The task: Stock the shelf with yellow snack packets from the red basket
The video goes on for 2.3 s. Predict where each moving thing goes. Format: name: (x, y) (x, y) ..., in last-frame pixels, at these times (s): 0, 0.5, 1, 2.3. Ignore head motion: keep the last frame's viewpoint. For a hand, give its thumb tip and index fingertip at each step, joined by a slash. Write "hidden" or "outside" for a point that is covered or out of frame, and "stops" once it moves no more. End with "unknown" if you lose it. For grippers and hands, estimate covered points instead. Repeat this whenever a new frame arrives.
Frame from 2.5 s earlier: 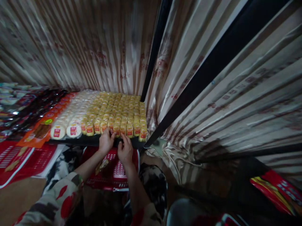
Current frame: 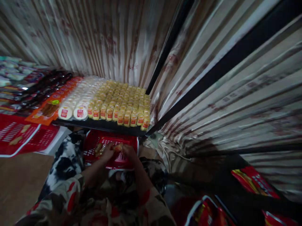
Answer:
yellow snack packet: (118, 148) (118, 144) (111, 132) (115, 117)
left hand: (117, 150)/(118, 145) (117, 147)/(116, 146) (111, 135)/(111, 131) (114, 118)/(112, 115)
right hand: (121, 142)/(120, 149) (119, 141)/(119, 142) (118, 135)/(118, 129) (124, 128)/(121, 122)

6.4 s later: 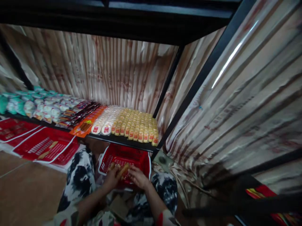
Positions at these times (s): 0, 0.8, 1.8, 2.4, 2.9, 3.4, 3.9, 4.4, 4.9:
yellow snack packet: (123, 170) (128, 146) (122, 130) stops
left hand: (122, 172)/(123, 172) (125, 151)/(127, 150) (118, 140)/(121, 135) (119, 136)/(122, 133) (121, 135)/(122, 133) (120, 135)/(121, 132) (118, 133)/(118, 128) stops
right hand: (127, 169)/(127, 168) (127, 149)/(129, 147) (123, 134)/(124, 132) (122, 135)/(124, 132) (123, 138)/(122, 133) (122, 138)/(122, 132) stops

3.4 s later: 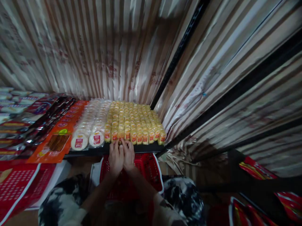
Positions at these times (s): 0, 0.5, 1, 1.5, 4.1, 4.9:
left hand: (120, 145)/(119, 139) (115, 144)/(113, 135) (114, 145)/(114, 134) (114, 145)/(114, 134) (127, 166)/(130, 164) (130, 166)/(133, 157)
right hand: (123, 147)/(121, 139) (124, 150)/(121, 138) (124, 150)/(122, 138) (123, 150)/(121, 138) (134, 163)/(134, 164) (141, 160)/(141, 160)

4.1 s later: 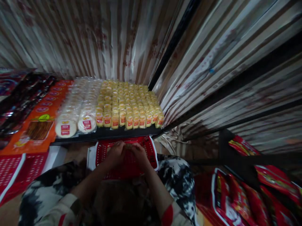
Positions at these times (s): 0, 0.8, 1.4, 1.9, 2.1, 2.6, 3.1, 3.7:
yellow snack packet: (128, 146) (130, 145) (130, 137) (126, 136) (123, 137) (124, 125) stops
left hand: (123, 149)/(126, 147) (126, 151)/(130, 142) (127, 141)/(126, 137) (123, 138)/(123, 139) (123, 138)/(122, 137) (120, 132)/(117, 123) (120, 135)/(121, 127) (120, 135)/(122, 125)
right hand: (131, 146)/(130, 147) (138, 144)/(138, 144) (138, 139)/(137, 133) (133, 137)/(133, 127) (129, 141)/(126, 128) (124, 131)/(126, 125) (125, 131)/(125, 125) (126, 134)/(125, 124)

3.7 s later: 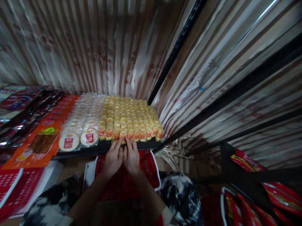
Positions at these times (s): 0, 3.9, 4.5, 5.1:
yellow snack packet: hidden (130, 166) (125, 160) (120, 154)
left hand: (120, 148)/(123, 138) (123, 171)/(126, 160) (118, 164)/(120, 159) (115, 158)/(117, 156)
right hand: (126, 148)/(126, 137) (138, 163)/(136, 161) (138, 151)/(132, 159) (118, 158)/(120, 158)

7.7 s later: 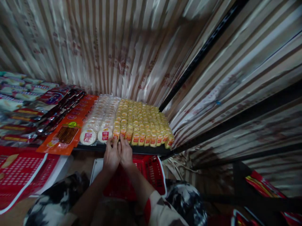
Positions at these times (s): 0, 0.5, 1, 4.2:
yellow snack packet: (116, 135) (115, 136) (115, 135) (109, 140)

